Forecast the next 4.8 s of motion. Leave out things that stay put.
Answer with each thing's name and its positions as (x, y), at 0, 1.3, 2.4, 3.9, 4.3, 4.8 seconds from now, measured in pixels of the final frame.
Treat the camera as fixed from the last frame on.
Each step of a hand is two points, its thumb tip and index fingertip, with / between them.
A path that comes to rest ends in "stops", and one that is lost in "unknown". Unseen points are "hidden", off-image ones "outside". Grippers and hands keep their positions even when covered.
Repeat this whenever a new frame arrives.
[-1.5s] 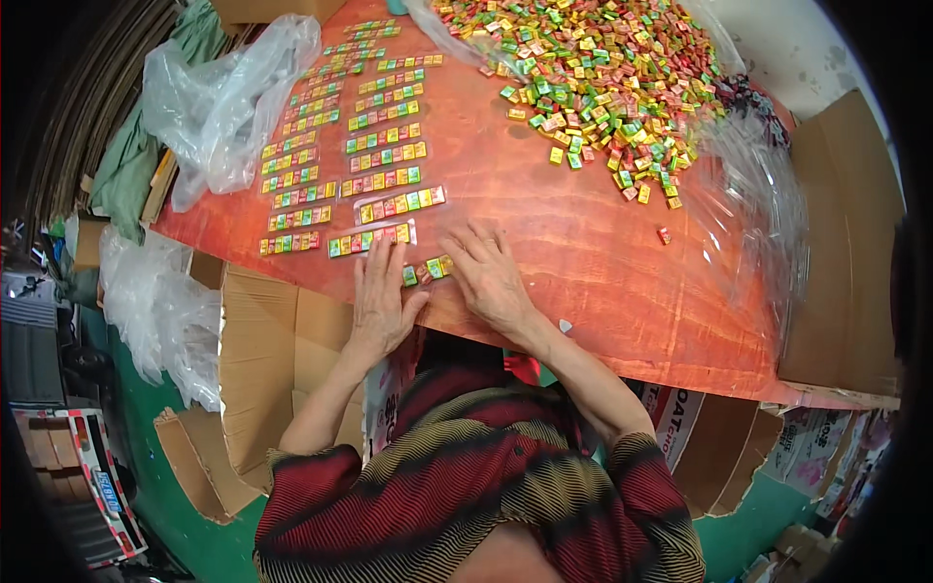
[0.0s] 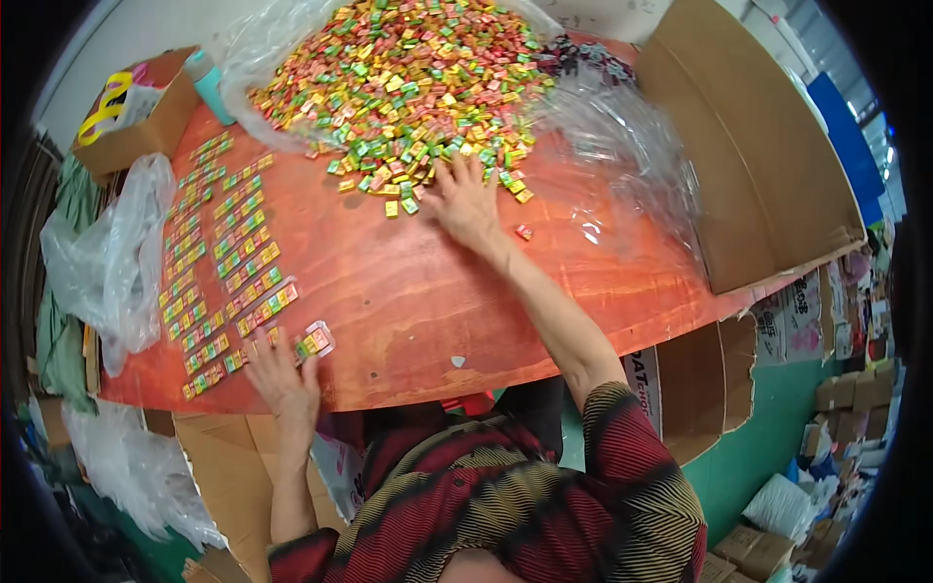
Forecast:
clear plastic tray: hidden (511, 239) (443, 318) (442, 331) stops
clear plastic tray: hidden (599, 245) (537, 279) (544, 277) stops
red wrapped candy: (523, 232) (523, 232) (523, 232) hidden hidden (414, 261)
left hand: (312, 358)/(282, 330) (521, 277)/(525, 247) (449, 347)/(436, 319) (424, 248)/(420, 238) (418, 271)/(407, 258) (427, 278)/(411, 249)
right hand: (422, 207)/(429, 169) (561, 260)/(563, 235) (554, 285)/(554, 264) (452, 226)/(452, 219) (479, 254)/(485, 245) (446, 242)/(440, 236)

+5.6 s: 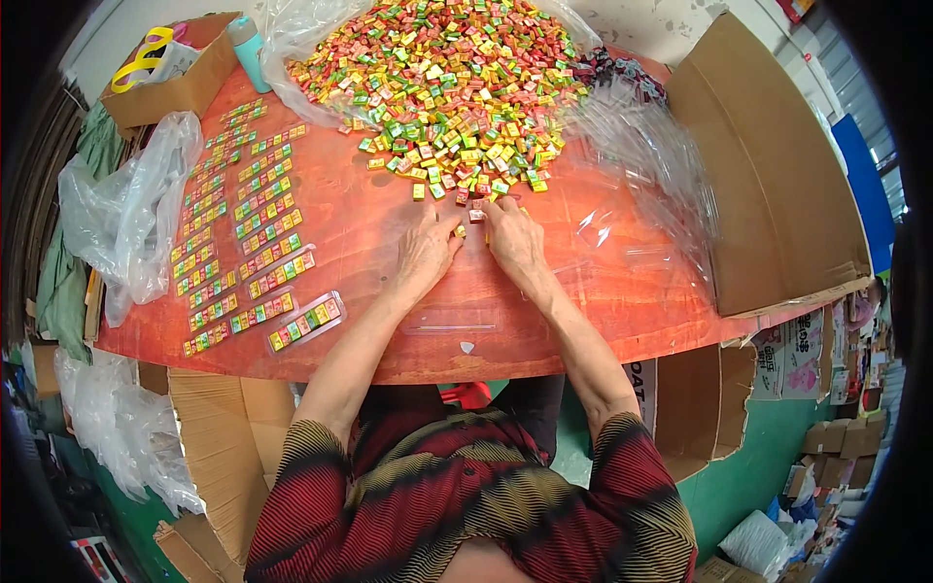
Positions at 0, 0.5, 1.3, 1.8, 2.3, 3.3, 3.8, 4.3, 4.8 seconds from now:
pink wrapped candy: (477, 214) (465, 221) (447, 231) (447, 231) (456, 237) (458, 241) (461, 242) (456, 248) (450, 301)
pink wrapped candy: hidden hidden (473, 237) (473, 237) (473, 237) (473, 237) (475, 241) (470, 249) (462, 303)
left hand: (460, 243)/(461, 221) (438, 246)/(438, 227) (433, 248)/(434, 228) (435, 245)/(436, 223) (451, 253)/(457, 225) (453, 255)/(455, 232) (456, 256)/(459, 233) (451, 261)/(454, 236) (437, 311)/(440, 289)
right hand: (488, 226)/(490, 220) (462, 234)/(466, 228) (507, 211)/(506, 205) (473, 237)/(475, 223) (502, 238)/(504, 216) (523, 245)/(516, 234) (486, 258)/(483, 238) (479, 262)/(476, 245) (473, 309)/(465, 287)

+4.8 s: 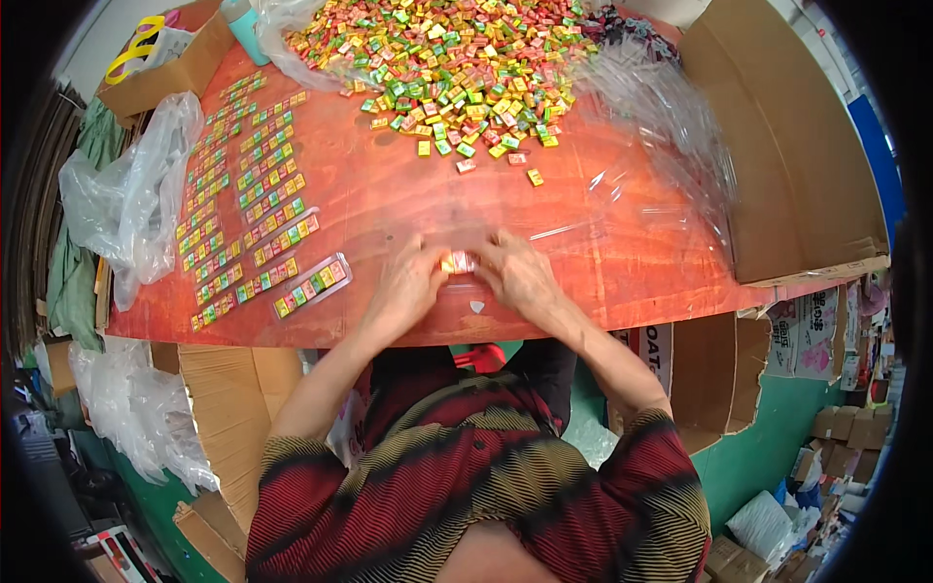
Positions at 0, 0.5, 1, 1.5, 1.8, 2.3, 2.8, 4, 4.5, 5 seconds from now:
clear plastic tray: (459, 280) (459, 280) (461, 270) (460, 268) (391, 196) (329, 150) stops
left hand: (445, 273)/(449, 250) (449, 278)/(445, 255) (438, 271)/(436, 247) (433, 267)/(434, 247) (393, 230)/(391, 205) (360, 184)/(348, 157) (350, 177)/(337, 154) (440, 199)/(444, 176) (450, 219)/(454, 200) (472, 225)/(465, 209)
right hand: (483, 270)/(474, 248) (500, 287)/(492, 264) (504, 281)/(498, 258) (505, 281)/(499, 259) (437, 220)/(437, 207) (368, 142)/(355, 134) (405, 142)/(401, 139) (483, 226)/(477, 209) (524, 201)/(515, 186) (525, 206)/(522, 197)

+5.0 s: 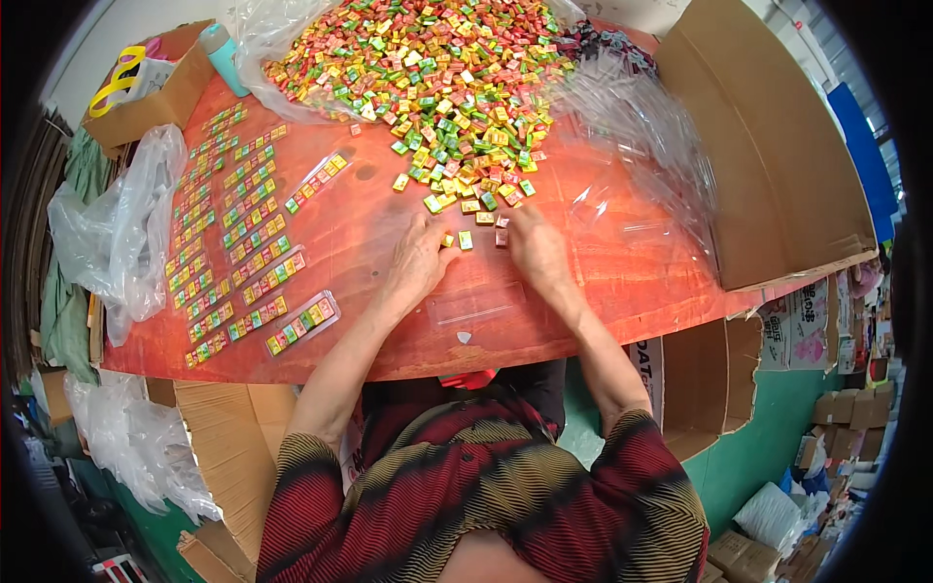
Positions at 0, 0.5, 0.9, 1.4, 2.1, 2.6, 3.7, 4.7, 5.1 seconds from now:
green wrapped candy: (465, 240) (464, 246) (462, 248) (460, 250) (427, 250) (441, 246) hidden (453, 245) hidden
pink wrapped candy: (501, 238) (501, 238) (501, 238) (501, 238) (501, 238) (501, 238) (501, 238) (501, 238) (479, 235)
left hand: (455, 252)/(448, 236) (471, 261)/(469, 234) (478, 263)/(477, 239) (466, 264)/(464, 240) (432, 263)/(431, 244) (450, 258)/(446, 233) (461, 263)/(452, 229) stops
right hand: (506, 231)/(503, 222) (502, 244)/(502, 232) (503, 249)/(510, 240) (520, 243)/(521, 229) (450, 258)/(441, 241) (488, 183)/(497, 181) (491, 244)/(495, 218) (529, 234)/(530, 216) (502, 268)/(504, 227)

